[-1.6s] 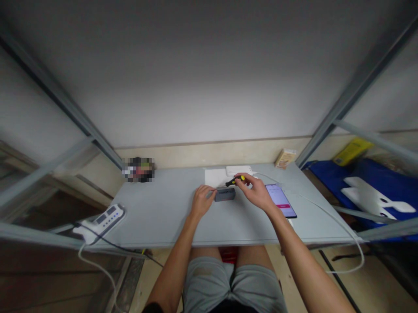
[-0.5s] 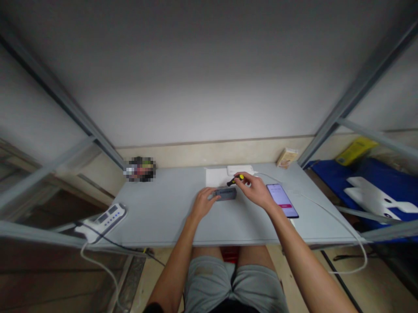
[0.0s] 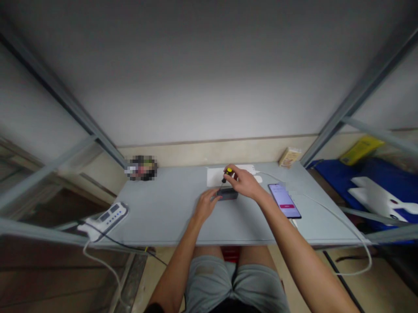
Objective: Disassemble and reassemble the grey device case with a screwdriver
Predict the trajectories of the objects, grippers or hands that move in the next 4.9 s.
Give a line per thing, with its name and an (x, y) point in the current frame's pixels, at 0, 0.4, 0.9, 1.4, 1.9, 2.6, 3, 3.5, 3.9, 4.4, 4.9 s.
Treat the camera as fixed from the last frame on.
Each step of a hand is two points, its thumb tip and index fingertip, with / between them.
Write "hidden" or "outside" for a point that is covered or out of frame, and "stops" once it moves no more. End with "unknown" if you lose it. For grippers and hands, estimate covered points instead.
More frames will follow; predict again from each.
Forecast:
black and yellow screwdriver: (226, 177) (250, 186) (251, 204) (252, 203) (237, 204) (250, 204) (255, 205) (256, 203) (248, 199) stops
left hand: (221, 195)/(221, 189) (220, 196)/(221, 190) (214, 189)/(217, 189) (213, 206)/(216, 197) (214, 206)/(218, 196) (220, 207)/(222, 206) (213, 183)/(214, 182) (215, 184)/(217, 183) (226, 193)/(228, 189) (213, 184)/(215, 183) (210, 182)/(213, 180)
right hand: (226, 176)/(224, 174) (258, 184)/(255, 188) (260, 198)/(257, 201) (262, 199)/(260, 201) (244, 204)/(242, 201) (259, 200)/(256, 201) (265, 200)/(263, 202) (266, 200)/(263, 202) (255, 201)/(253, 197) stops

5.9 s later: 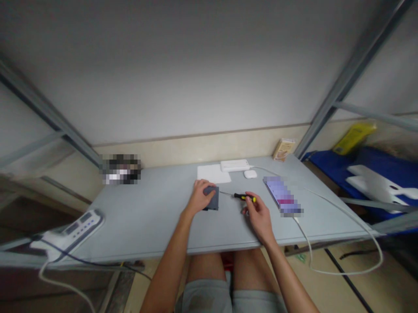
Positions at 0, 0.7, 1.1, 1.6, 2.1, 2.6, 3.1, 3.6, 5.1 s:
black and yellow screwdriver: (239, 197) (240, 196) (240, 196) (240, 196) (240, 197) (239, 196) (246, 201) stops
left hand: (212, 189)/(214, 185) (214, 191)/(216, 188) (214, 191)/(217, 189) (213, 191)/(217, 190) (213, 191)/(217, 189) (216, 191)/(220, 188) (202, 181)/(204, 179) (201, 181)/(203, 179) (212, 188)/(216, 183)
right hand: (246, 196)/(245, 193) (249, 196)/(247, 194) (249, 196)/(247, 194) (249, 196)/(247, 194) (250, 196)/(247, 195) (250, 196)/(247, 193) (257, 195)/(253, 197) stops

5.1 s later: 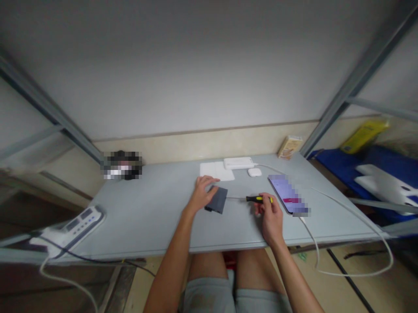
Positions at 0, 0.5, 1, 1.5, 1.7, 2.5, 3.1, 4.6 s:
black and yellow screwdriver: (251, 199) (246, 195) (245, 195) (245, 196) (245, 196) (254, 193) (249, 197) (250, 177)
left hand: (215, 185)/(219, 181) (220, 190)/(221, 189) (221, 190)/(222, 190) (207, 178)/(209, 177) (206, 177)/(207, 176) (209, 198)/(218, 191) (220, 201)/(214, 187) (222, 202)/(223, 187)
right hand: (263, 195)/(259, 195) (258, 196)/(253, 192) (257, 196)/(253, 193) (257, 195)/(253, 193) (257, 195)/(253, 193) (255, 196)/(259, 197) (239, 203)/(245, 202) (250, 181)/(255, 174)

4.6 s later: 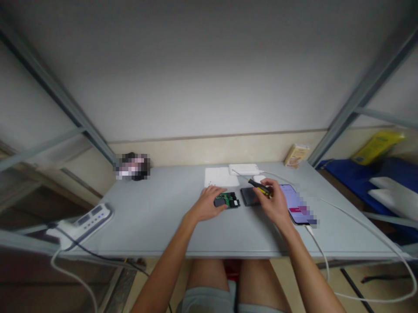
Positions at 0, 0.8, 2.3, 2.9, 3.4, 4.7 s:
black and yellow screwdriver: (255, 183) (235, 183) (230, 182) (228, 178) stops
left hand: (227, 207)/(228, 192) (221, 201)/(221, 195) (219, 198)/(220, 196) (217, 196)/(219, 197) stops
right hand: (255, 187)/(260, 181) (239, 178)/(238, 177) (229, 176)/(228, 173) (225, 174)/(229, 169) stops

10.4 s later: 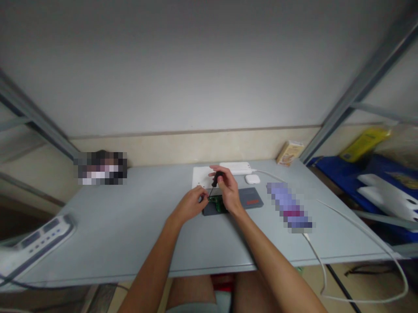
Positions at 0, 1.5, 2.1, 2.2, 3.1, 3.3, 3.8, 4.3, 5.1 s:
right hand: (218, 176)/(215, 171) (217, 175)/(217, 169) (219, 174)/(221, 167) (220, 173)/(222, 167) (219, 174)/(221, 171) stops

